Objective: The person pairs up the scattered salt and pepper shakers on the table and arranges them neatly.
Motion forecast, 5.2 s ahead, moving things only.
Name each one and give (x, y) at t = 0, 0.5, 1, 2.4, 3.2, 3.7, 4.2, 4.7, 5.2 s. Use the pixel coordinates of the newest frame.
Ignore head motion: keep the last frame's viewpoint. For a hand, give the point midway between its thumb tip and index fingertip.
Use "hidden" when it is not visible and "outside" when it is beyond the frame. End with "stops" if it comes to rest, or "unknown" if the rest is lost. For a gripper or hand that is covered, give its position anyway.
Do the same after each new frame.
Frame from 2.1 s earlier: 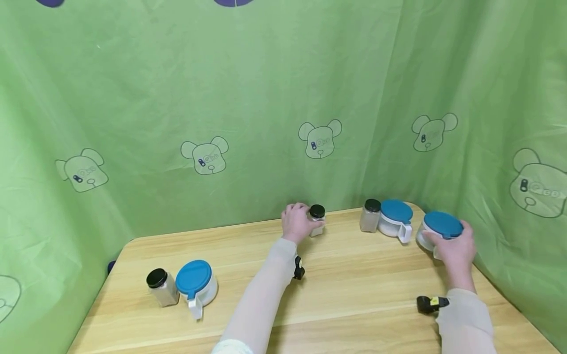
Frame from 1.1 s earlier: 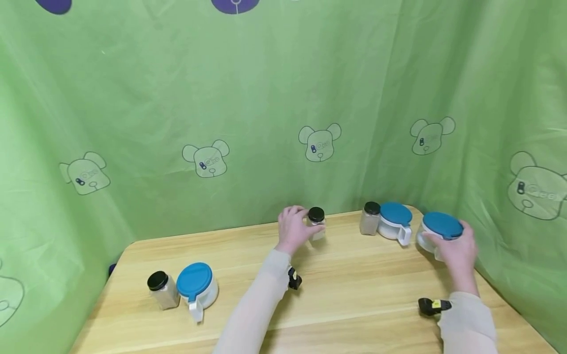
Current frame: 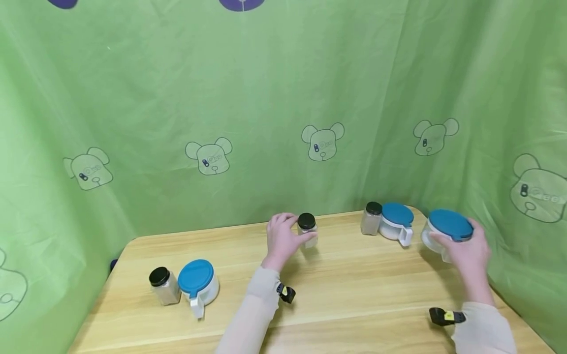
glass shaker with black cap: (307, 229) (303, 234) (300, 238) (287, 247) (278, 253) (273, 256) (271, 259) (270, 262) (267, 263)
white seasoning pot with blue lid: (447, 233) (442, 234) hidden (400, 237) (376, 242) (363, 244) (347, 248) (333, 251) (323, 255)
left hand: (320, 224) (316, 228) (313, 232) (300, 241) (293, 247) (288, 250) (285, 253) (283, 256) (281, 257)

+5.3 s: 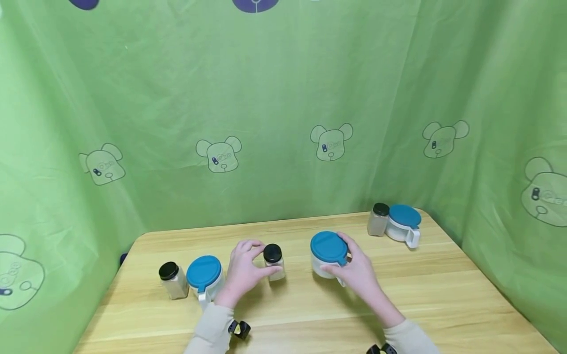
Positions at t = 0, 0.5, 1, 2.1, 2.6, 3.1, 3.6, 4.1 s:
white seasoning pot with blue lid: (329, 255) (321, 256) (313, 261) (304, 262) (302, 265) (301, 266) (300, 268) hidden
right hand: (343, 246) (336, 248) (329, 252) (319, 256) (316, 258) stops

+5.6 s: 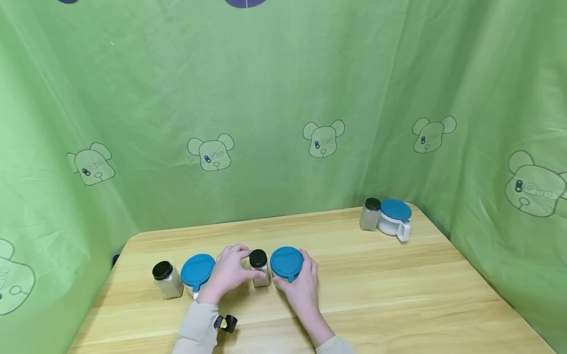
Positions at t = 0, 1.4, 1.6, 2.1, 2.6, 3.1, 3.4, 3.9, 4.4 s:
left hand: (274, 261) (273, 260) (274, 260) (274, 260) (274, 254) (272, 247) (272, 245) (282, 246) (296, 246)
right hand: (302, 262) (301, 259) (301, 259) (301, 256) (310, 246) (324, 240) (331, 239) (338, 236) (349, 238)

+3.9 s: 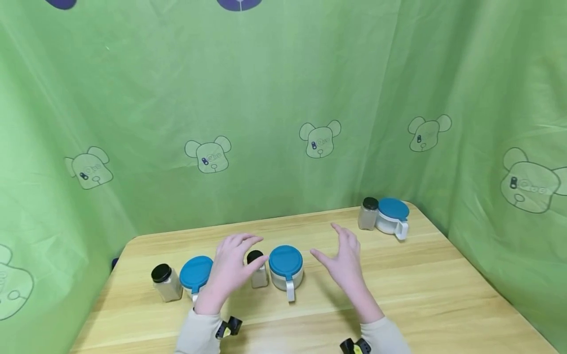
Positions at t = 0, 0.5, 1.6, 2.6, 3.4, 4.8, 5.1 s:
left hand: (280, 246) (294, 246) (332, 238) (351, 230) (361, 217) (370, 207) (374, 207)
right hand: (336, 236) (347, 238) (374, 228) (405, 219) (412, 211) (405, 207) (404, 208)

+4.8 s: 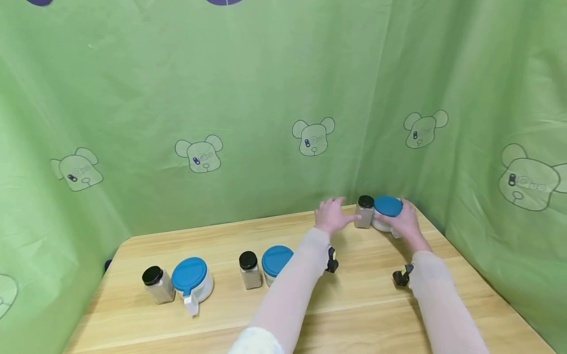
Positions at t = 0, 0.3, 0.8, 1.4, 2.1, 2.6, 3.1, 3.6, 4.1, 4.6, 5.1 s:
glass shaker with black cap: (364, 211) (364, 211) (364, 211) (364, 211) (364, 212) (363, 212) (362, 211) (358, 209) (353, 209) (355, 211) (356, 214)
left hand: (366, 206) (370, 206) (372, 206) (378, 209) (378, 208) (377, 207) (376, 206) (371, 204) (367, 204) (369, 206) (370, 209)

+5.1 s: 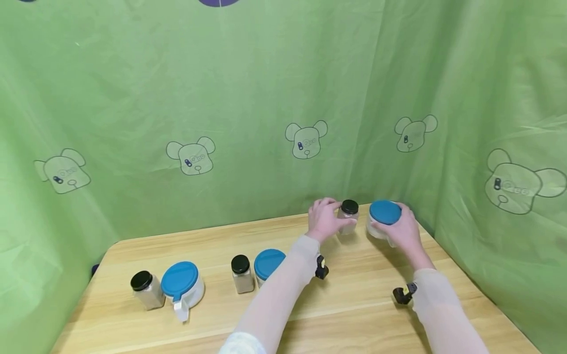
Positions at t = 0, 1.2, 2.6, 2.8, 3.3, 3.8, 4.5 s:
glass shaker with black cap: (348, 216) (351, 232) (348, 246) (348, 247) (346, 251) (346, 256) (345, 259)
white seasoning pot with blue lid: (384, 219) (386, 231) (383, 241) (381, 243) (376, 248) (374, 250) (371, 254)
left hand: (362, 212) (365, 226) (362, 240) (361, 240) (359, 245) (359, 249) (359, 252)
right hand: (397, 211) (399, 219) (396, 231) (394, 233) (389, 238) (387, 240) (385, 244)

